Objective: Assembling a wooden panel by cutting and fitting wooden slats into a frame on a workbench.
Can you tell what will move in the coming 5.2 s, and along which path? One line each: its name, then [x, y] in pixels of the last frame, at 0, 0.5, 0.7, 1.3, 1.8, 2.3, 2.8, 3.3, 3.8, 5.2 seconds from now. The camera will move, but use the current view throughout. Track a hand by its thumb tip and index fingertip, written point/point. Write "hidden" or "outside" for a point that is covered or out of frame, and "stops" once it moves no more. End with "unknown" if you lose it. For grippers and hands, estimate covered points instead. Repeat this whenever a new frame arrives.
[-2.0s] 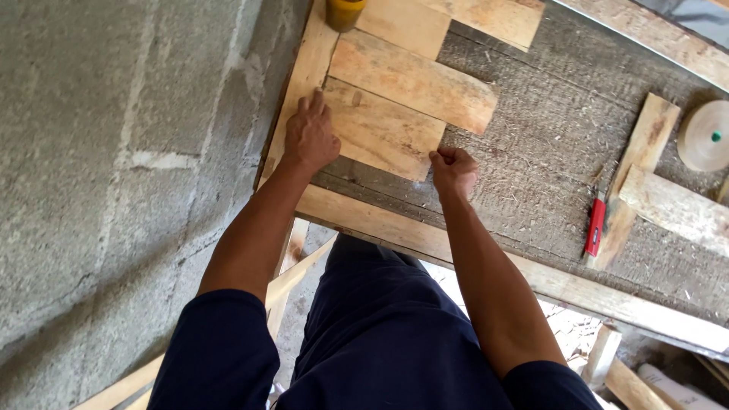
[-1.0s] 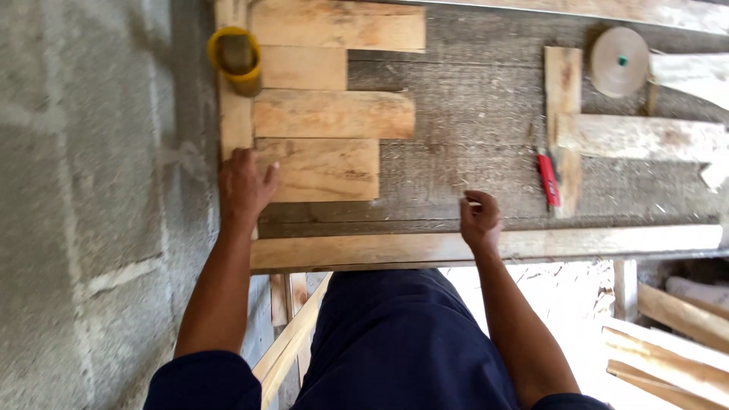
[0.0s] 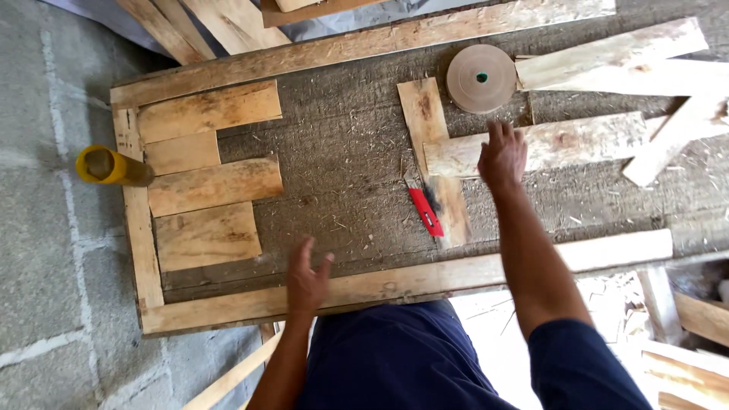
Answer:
roll of brown paper tape: [481, 77] [494, 78] [488, 71] [441, 112] [431, 180] [440, 160] [472, 117] [474, 113] [475, 105] [475, 105]
red utility knife: [425, 211] [425, 211] [425, 211] [425, 211] [425, 211] [425, 211] [425, 211] [425, 211] [419, 196] [393, 198]
left hand: [326, 252]/[307, 236] [354, 271]/[337, 255] [365, 256]/[347, 238] [403, 170]/[376, 123] [360, 140]/[403, 139] [335, 164]/[337, 163] [326, 195]/[328, 193] [324, 205]/[314, 206] [360, 186]/[359, 196] [381, 195]/[386, 187]
right hand: [485, 145]/[489, 124] [491, 113]/[490, 77] [486, 108]/[484, 83] [480, 114]/[454, 88] [489, 180]/[455, 163] [457, 195]/[435, 162] [495, 141]/[474, 123] [492, 136]/[475, 119] [416, 212]/[432, 188] [409, 204]/[403, 197]

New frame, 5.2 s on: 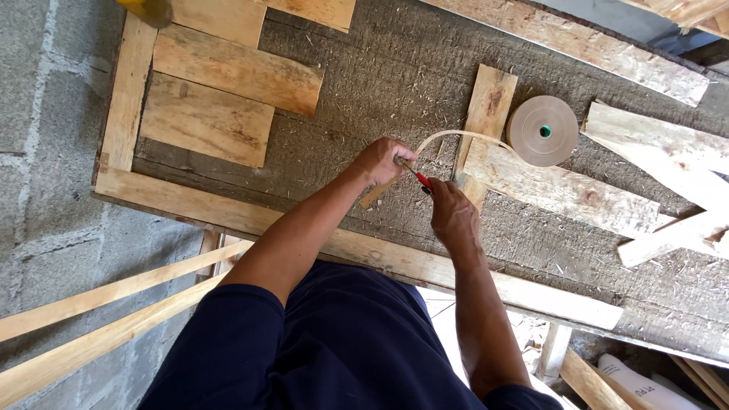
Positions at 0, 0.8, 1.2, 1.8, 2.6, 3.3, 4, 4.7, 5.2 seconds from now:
red utility knife: [424, 181] [445, 188] [457, 196] stops
yellow plastic cup: [148, 10] [148, 10] [148, 10] [148, 10] outside outside outside stops
short strip of brown tape: [378, 191] [375, 189] [384, 186] [340, 168] outside outside outside outside outside
left hand: [408, 170]/[415, 164] [391, 161]/[394, 137] [372, 173]/[372, 170] [341, 164]/[338, 163] [201, 75]/[178, 50] [202, 78]/[180, 52] [202, 79]/[180, 52] [204, 71]/[188, 44] [202, 68]/[195, 50]
right hand: [434, 193]/[430, 183] [457, 197]/[452, 184] [457, 205]/[464, 185] [344, 174]/[340, 161] [137, 20]/outside [149, 10]/outside [159, 23]/outside outside [181, 5]/outside

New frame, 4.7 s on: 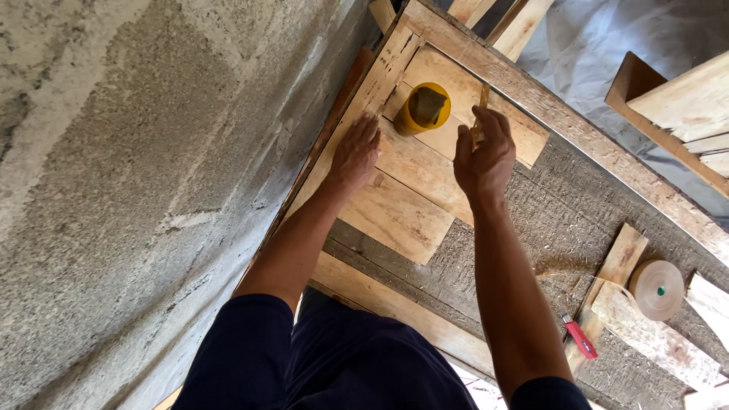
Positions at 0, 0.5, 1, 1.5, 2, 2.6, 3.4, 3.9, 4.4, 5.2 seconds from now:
yellow plastic cup: [424, 109] [424, 109] [420, 109] [411, 84] [371, 71] [364, 69] [364, 75] [362, 75] [369, 77] [369, 76]
short strip of brown tape: [483, 102] [475, 97] [445, 70] [435, 43] [390, 28] [381, 26] [377, 29] [381, 30] [384, 31] [385, 25]
left hand: [381, 152]/[376, 123] [378, 146]/[374, 126] [376, 144]/[374, 125] [373, 143]/[374, 126] [376, 145]/[376, 122] [377, 146]/[374, 126] [379, 151]/[373, 129] [371, 158]/[364, 130] [372, 154]/[363, 125] [363, 150]/[357, 125]
right hand: [464, 127]/[476, 110] [442, 129]/[470, 102] [413, 132]/[442, 80] [399, 101]/[430, 52] [367, 91]/[385, 38] [362, 94]/[379, 35] [366, 105]/[376, 44] [358, 102]/[374, 41] [358, 104]/[385, 48] [355, 102]/[389, 40]

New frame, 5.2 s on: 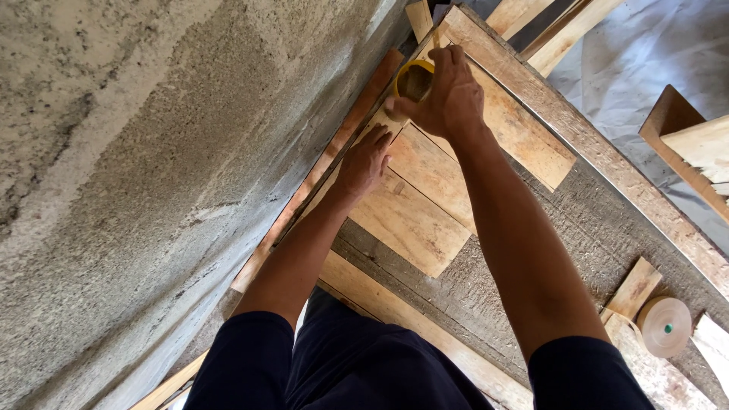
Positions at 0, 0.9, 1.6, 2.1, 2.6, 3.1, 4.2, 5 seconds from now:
short strip of brown tape: [436, 40] [415, 137] [397, 172] [486, 234] [476, 229] [469, 225] stops
left hand: [391, 157]/[388, 132] [413, 128]/[411, 141] [388, 147]/[384, 152] [345, 197]/[346, 179] [366, 199]/[366, 172] [364, 197]/[364, 171] [368, 198]/[367, 173] [402, 271]/[407, 237]
right hand: [394, 110]/[437, 54] [438, 158]/[448, 138] [415, 181]/[412, 178] [483, 255]/[488, 251] [454, 244]/[458, 240] [450, 240]/[451, 239] [448, 240]/[449, 239] [455, 240]/[453, 238]

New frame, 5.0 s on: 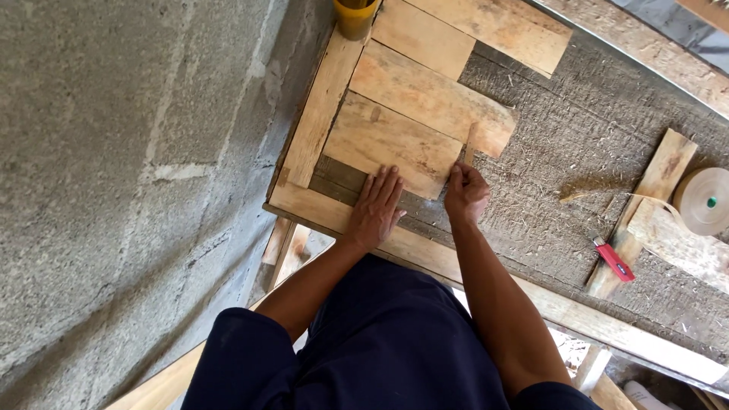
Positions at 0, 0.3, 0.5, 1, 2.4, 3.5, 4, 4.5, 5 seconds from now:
short strip of brown tape: [470, 146] [483, 147] [502, 169] [628, 237] outside outside outside outside [655, 271]
long pale wooden slat: hidden hidden hidden outside outside outside outside [670, 223] [552, 235]
left hand: [404, 212]/[400, 175] [406, 211]/[402, 175] [408, 212]/[406, 178] [452, 231]/[447, 197] [520, 265]/[522, 230] [518, 270]/[518, 229] [520, 277]/[524, 237] [621, 225]/[606, 187] [454, 215]/[451, 207]
right hand: [457, 167]/[455, 166] [468, 172]/[464, 167] [483, 191]/[480, 184] [592, 270]/[607, 261] outside outside outside [724, 336]/[724, 317] [649, 275]/[639, 269]

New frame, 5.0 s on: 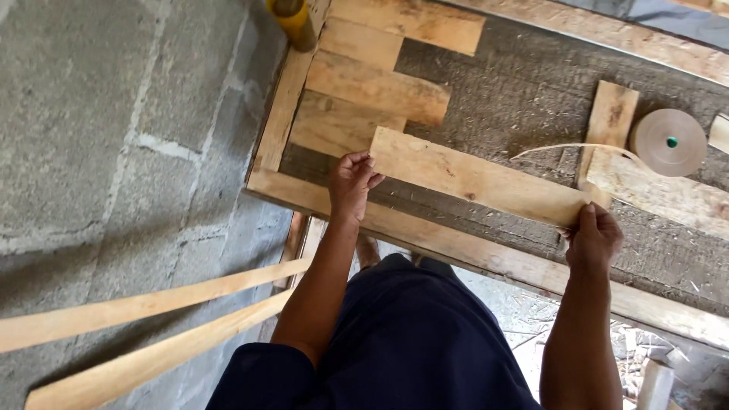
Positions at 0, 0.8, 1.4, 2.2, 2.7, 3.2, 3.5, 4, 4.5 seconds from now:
short strip of brown tape: [595, 200] [469, 174] [462, 173] stops
long pale wooden slat: [481, 179] [364, 174] stops
left hand: [371, 160]/[370, 156] [272, 170]/[272, 160] [301, 192]/[288, 173] [304, 190]/[292, 169] [307, 190]/[294, 170] [312, 186]/[297, 170] [332, 176]/[316, 149] stops
right hand: [591, 207]/[584, 205] [449, 190]/[453, 192] [445, 192]/[451, 193] [447, 193]/[453, 193] [455, 189]/[455, 195] [449, 195]/[454, 195] stops

